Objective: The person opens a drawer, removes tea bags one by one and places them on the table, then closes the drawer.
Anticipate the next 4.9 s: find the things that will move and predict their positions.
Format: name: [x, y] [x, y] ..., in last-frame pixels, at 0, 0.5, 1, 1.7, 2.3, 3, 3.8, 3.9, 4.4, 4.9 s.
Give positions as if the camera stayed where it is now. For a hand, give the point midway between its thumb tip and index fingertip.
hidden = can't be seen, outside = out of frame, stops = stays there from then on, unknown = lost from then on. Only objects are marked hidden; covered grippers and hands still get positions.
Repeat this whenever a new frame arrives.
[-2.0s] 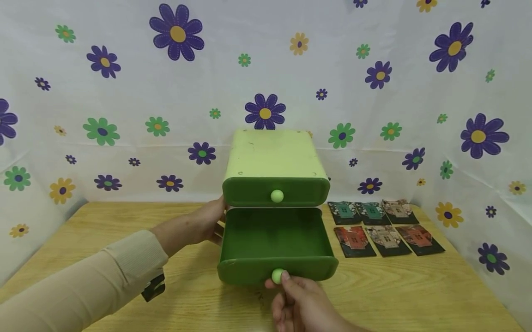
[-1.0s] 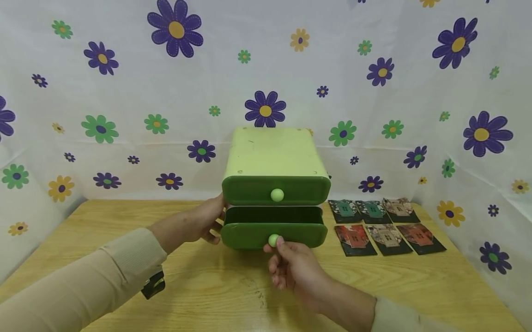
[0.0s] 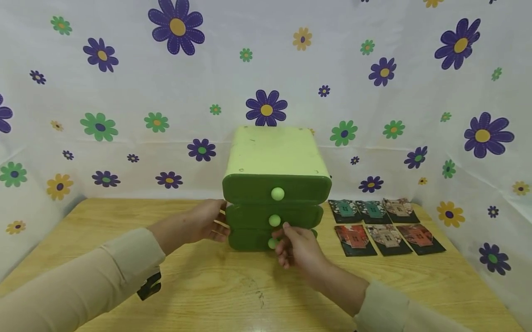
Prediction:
green drawer with round knob: [270, 240] [270, 240] [271, 240] [272, 240] [273, 250] [274, 267] [272, 285] [272, 285] [270, 288] [276, 291]
left hand: [226, 205] [229, 221] [231, 224] [235, 227] [232, 229] stops
right hand: [268, 227] [266, 243] [261, 242] [261, 243] [260, 256] [261, 276] [261, 309] [261, 311] [260, 317] [278, 331]

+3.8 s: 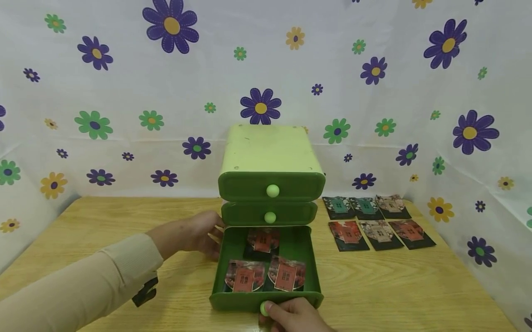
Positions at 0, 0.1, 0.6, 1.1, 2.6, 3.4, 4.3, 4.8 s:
red and black tea bag: [286, 277] [286, 277] [286, 277] [286, 277] [293, 258] [340, 252] [368, 280] [367, 275]
right hand: [255, 303] [255, 305] [255, 311] [272, 324] [282, 248] [327, 233] [352, 260] [353, 255]

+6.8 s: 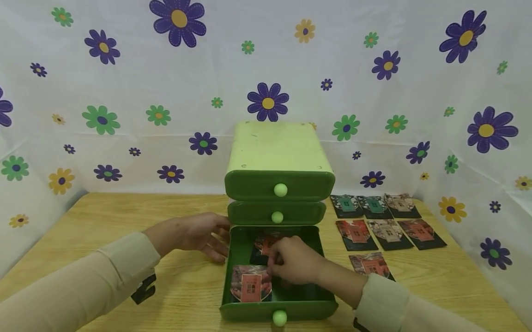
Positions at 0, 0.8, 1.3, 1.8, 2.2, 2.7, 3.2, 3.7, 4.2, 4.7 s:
red and black tea bag: [251, 284] [305, 249] [369, 237] [413, 254] [423, 269] [418, 270] stops
red and black tea bag: [263, 247] [263, 247] [263, 247] [263, 247] [263, 247] [263, 247] [263, 247] [269, 248] [267, 262] [268, 279]
right hand: [260, 265] [317, 230] [375, 219] [402, 227] [406, 239] [397, 240] [325, 246] [268, 258] [253, 261] [250, 266]

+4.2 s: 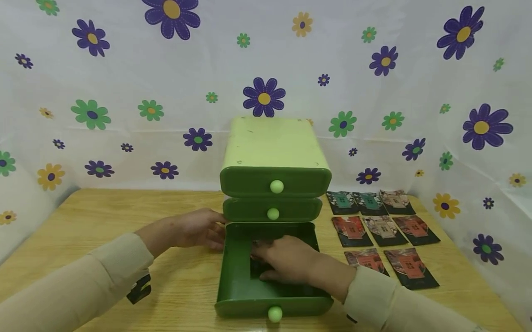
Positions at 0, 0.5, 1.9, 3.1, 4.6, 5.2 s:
red and black tea bag: [263, 259] [264, 277] [443, 262] [443, 265] stops
right hand: [249, 259] [246, 264] [431, 253] [425, 265] [261, 320] [257, 296]

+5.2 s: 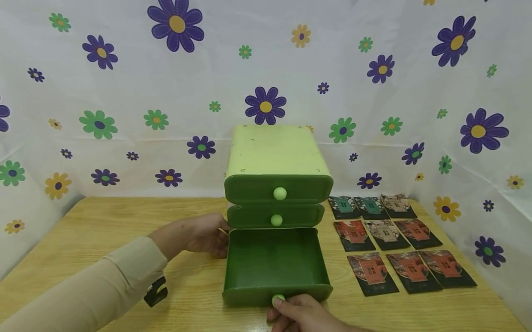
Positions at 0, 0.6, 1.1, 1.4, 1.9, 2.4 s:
green drawer with round knob: [277, 278] [276, 270] [275, 264] [275, 257] [275, 248] hidden
right hand: [261, 301] [260, 288] [259, 276] [259, 265] [260, 254] unknown

